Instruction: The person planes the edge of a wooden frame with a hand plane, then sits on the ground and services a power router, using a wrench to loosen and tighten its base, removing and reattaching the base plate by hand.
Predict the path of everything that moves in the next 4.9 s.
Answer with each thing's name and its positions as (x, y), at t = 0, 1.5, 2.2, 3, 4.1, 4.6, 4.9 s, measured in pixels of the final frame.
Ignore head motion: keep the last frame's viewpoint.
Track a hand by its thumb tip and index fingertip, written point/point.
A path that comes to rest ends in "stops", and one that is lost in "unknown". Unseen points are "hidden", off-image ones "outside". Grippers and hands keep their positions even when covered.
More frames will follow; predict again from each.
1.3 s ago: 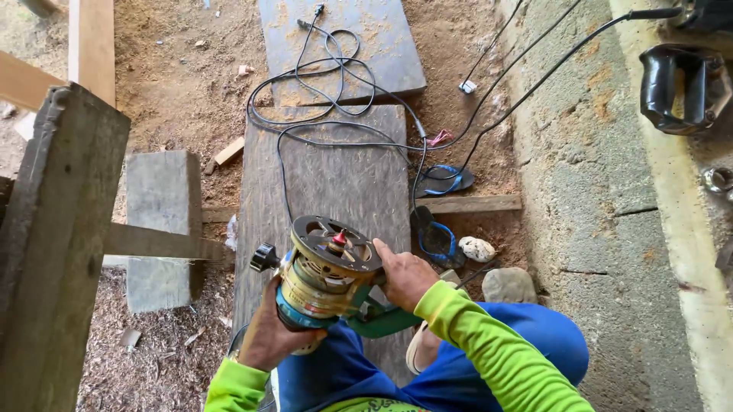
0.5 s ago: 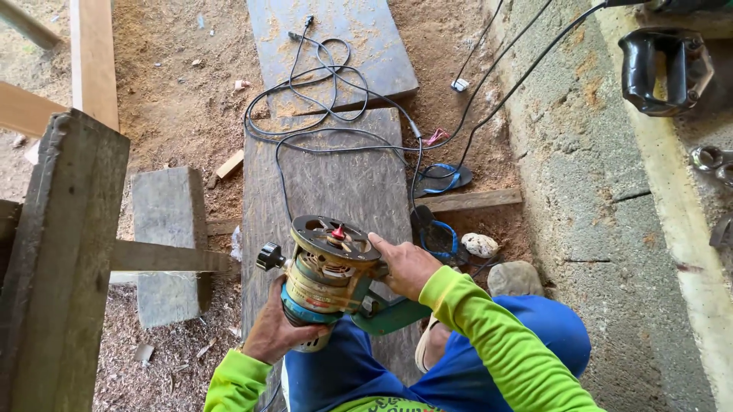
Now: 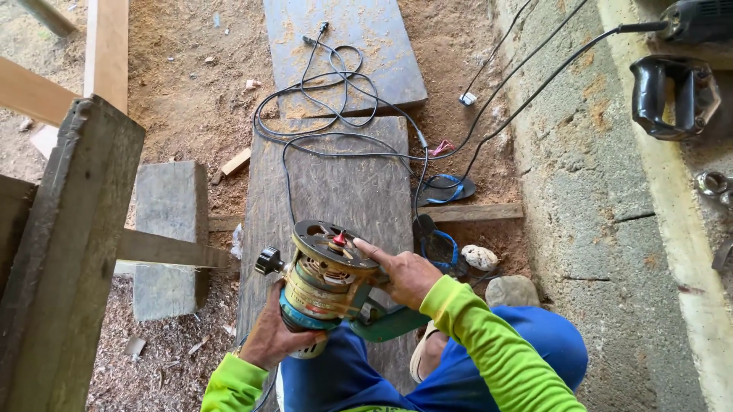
left hand: (324, 334)/(300, 272) (321, 324)/(298, 267) (321, 324)/(296, 266) (320, 325)/(291, 267) (324, 333)/(294, 268) (330, 345)/(295, 282) (318, 321)/(301, 276)

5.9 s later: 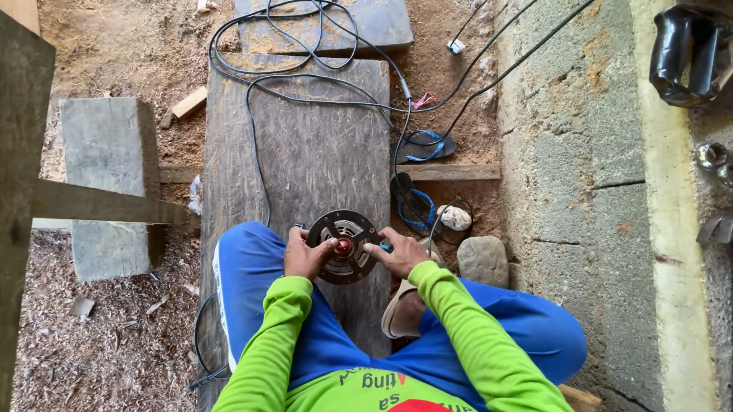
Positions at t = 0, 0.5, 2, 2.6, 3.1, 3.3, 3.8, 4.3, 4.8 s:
teal and metal power router: (341, 247) (338, 252) (354, 226) (351, 223) (347, 220) (352, 219) (359, 219) (301, 227) (285, 236)
left hand: (333, 240)/(310, 236) (302, 248)/(312, 247) (342, 256)/(325, 217) (339, 249)/(323, 220) (344, 251)/(331, 207) (345, 249)/(332, 206) (350, 250)/(346, 219) (292, 272)/(265, 224) (302, 289)/(259, 238)
right hand: (368, 251)/(379, 235) (345, 260)/(353, 227) (368, 237)/(375, 208) (360, 235)/(369, 204) (386, 213)/(393, 186) (390, 230)/(390, 205) (401, 221)/(398, 198) (365, 233)/(353, 173) (351, 238)/(320, 180)

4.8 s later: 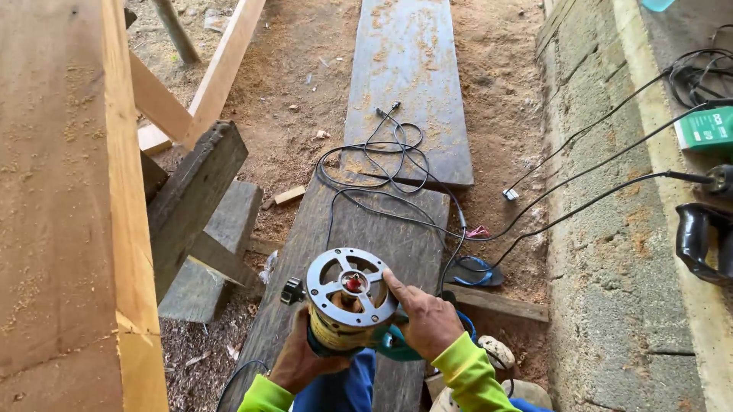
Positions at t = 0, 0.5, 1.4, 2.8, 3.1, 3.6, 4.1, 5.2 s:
teal and metal power router: (346, 309) (347, 309) (344, 310) (361, 302) (364, 305) (362, 301) (363, 300) (355, 305)
left hand: (348, 363)/(322, 308) (348, 360)/(323, 309) (347, 357)/(317, 308) (359, 354)/(328, 297) (362, 357)/(331, 299) (356, 354)/(330, 294) (358, 356)/(334, 294) (340, 350)/(331, 294)
right hand: (401, 323)/(386, 267) (398, 321)/(385, 268) (393, 320)/(382, 268) (410, 309)/(397, 262) (413, 308)/(399, 263) (412, 309)/(401, 264) (412, 310)/(399, 262) (410, 312)/(386, 264)

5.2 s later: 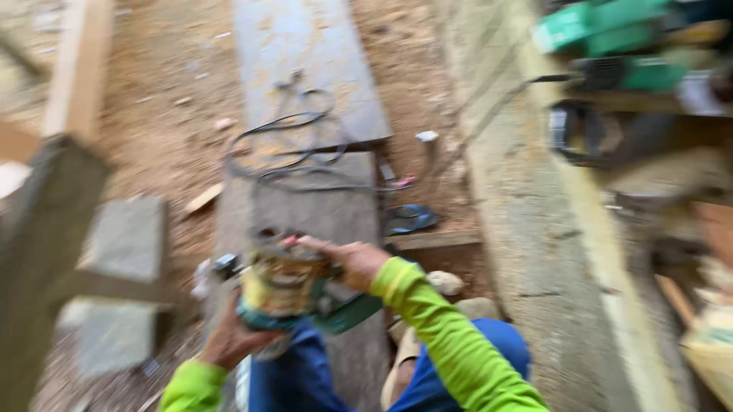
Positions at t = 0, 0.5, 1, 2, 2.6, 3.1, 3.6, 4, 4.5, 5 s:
teal and metal power router: (284, 286) (290, 264) (274, 287) (307, 271) (305, 278) (301, 280) (304, 275) (305, 272) (307, 272) (295, 278)
right hand: (340, 277)/(302, 238) (339, 287)/(311, 235) (335, 294)/(306, 250) (351, 281)/(343, 240) (350, 287)/(340, 243) (347, 286)/(335, 244) (350, 283)/(336, 243) (352, 283)/(339, 242) (353, 282)/(339, 245) (346, 276)/(328, 243)

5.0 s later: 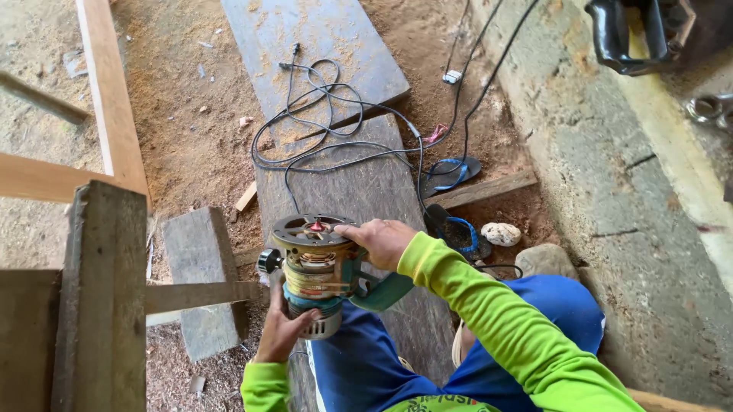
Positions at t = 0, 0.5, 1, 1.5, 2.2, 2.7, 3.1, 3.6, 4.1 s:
left hand: (323, 309)/(287, 273) (358, 308)/(293, 296) (359, 306)/(290, 297) (358, 306)/(290, 295) (356, 306)/(289, 296) (357, 301)/(289, 294) (357, 300)/(286, 293) (354, 300)/(285, 296) (343, 309)/(287, 295)
right hand: (365, 256)/(340, 228) (366, 233)/(338, 213) stops

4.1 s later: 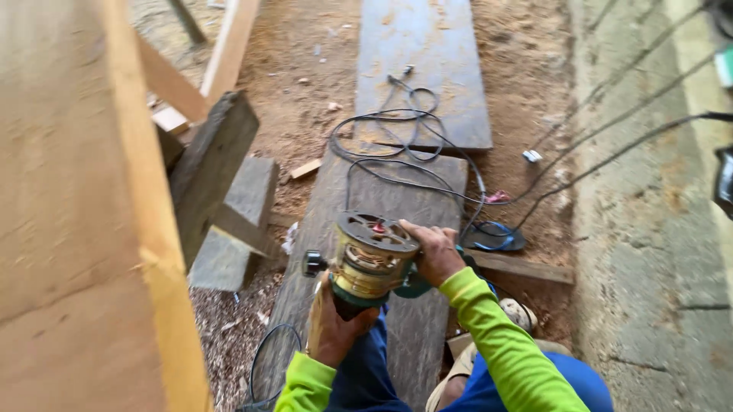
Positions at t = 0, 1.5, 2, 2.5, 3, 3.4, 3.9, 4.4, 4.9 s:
teal and metal power router: (369, 262) (355, 267) (354, 270) (353, 261) (348, 264) stops
left hand: (371, 306)/(327, 268) (319, 277)/(312, 268) (318, 267)/(312, 265) (314, 250)/(314, 244) (306, 258)/(307, 252) (307, 256)/(309, 253) (304, 259)/(306, 259) (305, 253)/(311, 248) (304, 255)/(307, 250)
right hand: (413, 250)/(399, 222) (409, 249)/(389, 218) (403, 248)/(387, 218) (401, 248)/(387, 218) (398, 253)/(385, 219) stops

